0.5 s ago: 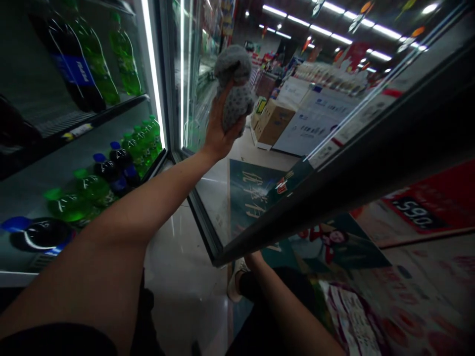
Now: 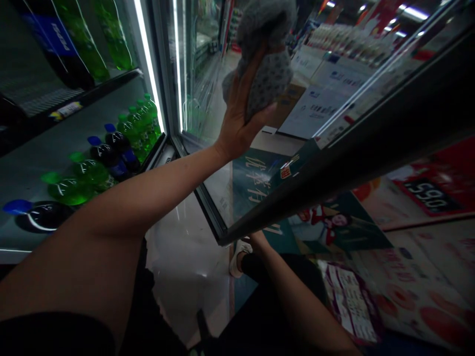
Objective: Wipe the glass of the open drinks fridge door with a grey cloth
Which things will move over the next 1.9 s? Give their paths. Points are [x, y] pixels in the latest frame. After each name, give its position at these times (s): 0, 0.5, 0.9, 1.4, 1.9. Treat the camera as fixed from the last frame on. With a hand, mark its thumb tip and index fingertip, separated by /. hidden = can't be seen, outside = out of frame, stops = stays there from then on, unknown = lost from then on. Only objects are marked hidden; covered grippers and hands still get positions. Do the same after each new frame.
grey cloth: [263, 57] [313, 83] [263, 128] [242, 156] [238, 167]
left hand: [267, 100]/[265, 52] [297, 127]/[308, 78] [261, 156]/[264, 131] [246, 163]/[239, 141] [247, 168]/[237, 155]
right hand: [251, 215]/[251, 213] [263, 211]/[259, 211] [279, 210]/[268, 205] [277, 212]/[265, 211] [275, 213]/[265, 211]

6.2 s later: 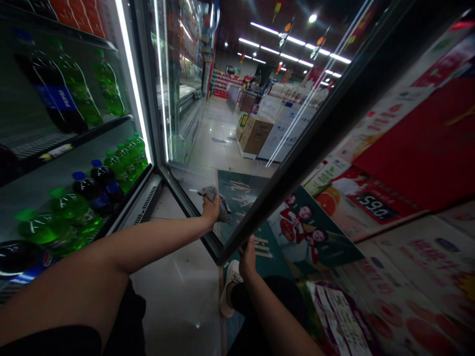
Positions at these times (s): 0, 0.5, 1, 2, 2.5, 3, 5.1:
grey cloth: hidden [236, 188] [249, 127] [204, 192] [237, 186] [254, 138] [216, 209]

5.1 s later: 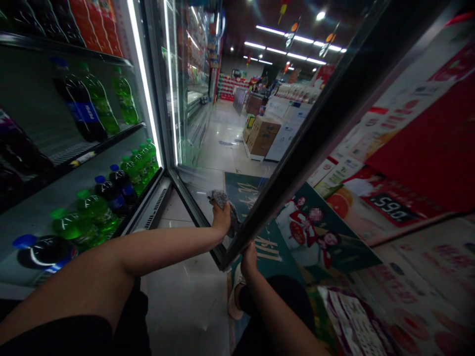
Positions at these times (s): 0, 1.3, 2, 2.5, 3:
grey cloth: [223, 210] [232, 120] [198, 162] [195, 177] [214, 176]
left hand: [225, 202]/[216, 197] [234, 135]/[230, 111] [202, 159]/[198, 152] [201, 166]/[197, 168] [220, 180]/[211, 168]

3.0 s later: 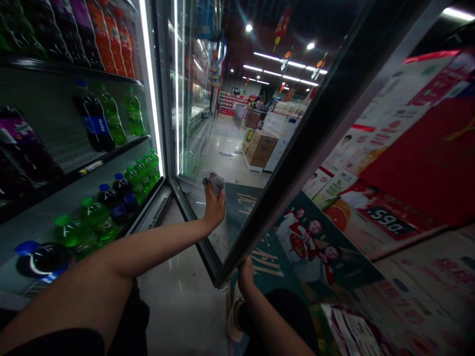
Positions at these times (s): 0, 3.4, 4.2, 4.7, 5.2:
grey cloth: [215, 186] [217, 190] [216, 195] [226, 190] [218, 184]
left hand: [221, 190]/[212, 178] [218, 199]/[214, 183] [218, 198]/[212, 185] [221, 203]/[222, 184] unknown

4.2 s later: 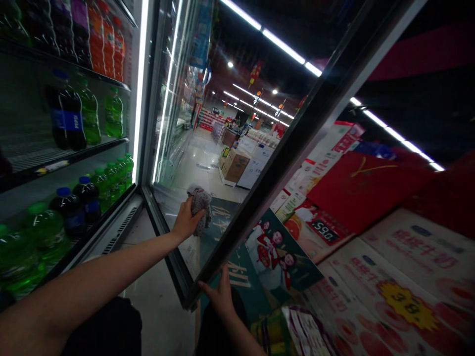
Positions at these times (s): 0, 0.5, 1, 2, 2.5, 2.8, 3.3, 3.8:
grey cloth: [200, 207] [211, 202] [202, 196] [187, 185] [189, 206] [204, 212] [222, 206] [186, 213]
left hand: [202, 210]/[196, 197] [205, 214]/[207, 196] unknown
right hand: [201, 283]/[221, 258] [202, 280]/[217, 260] [203, 277]/[216, 264] [202, 282]/[215, 268] stops

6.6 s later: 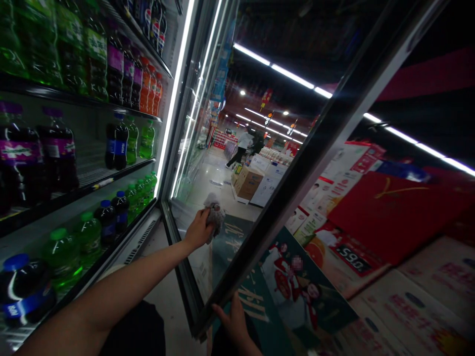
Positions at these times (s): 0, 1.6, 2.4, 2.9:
grey cloth: [215, 216] [203, 226] [232, 192] [200, 214]
left hand: [211, 223]/[211, 209] [204, 222]/[204, 210] [224, 205]/[230, 190] [201, 211]/[198, 202]

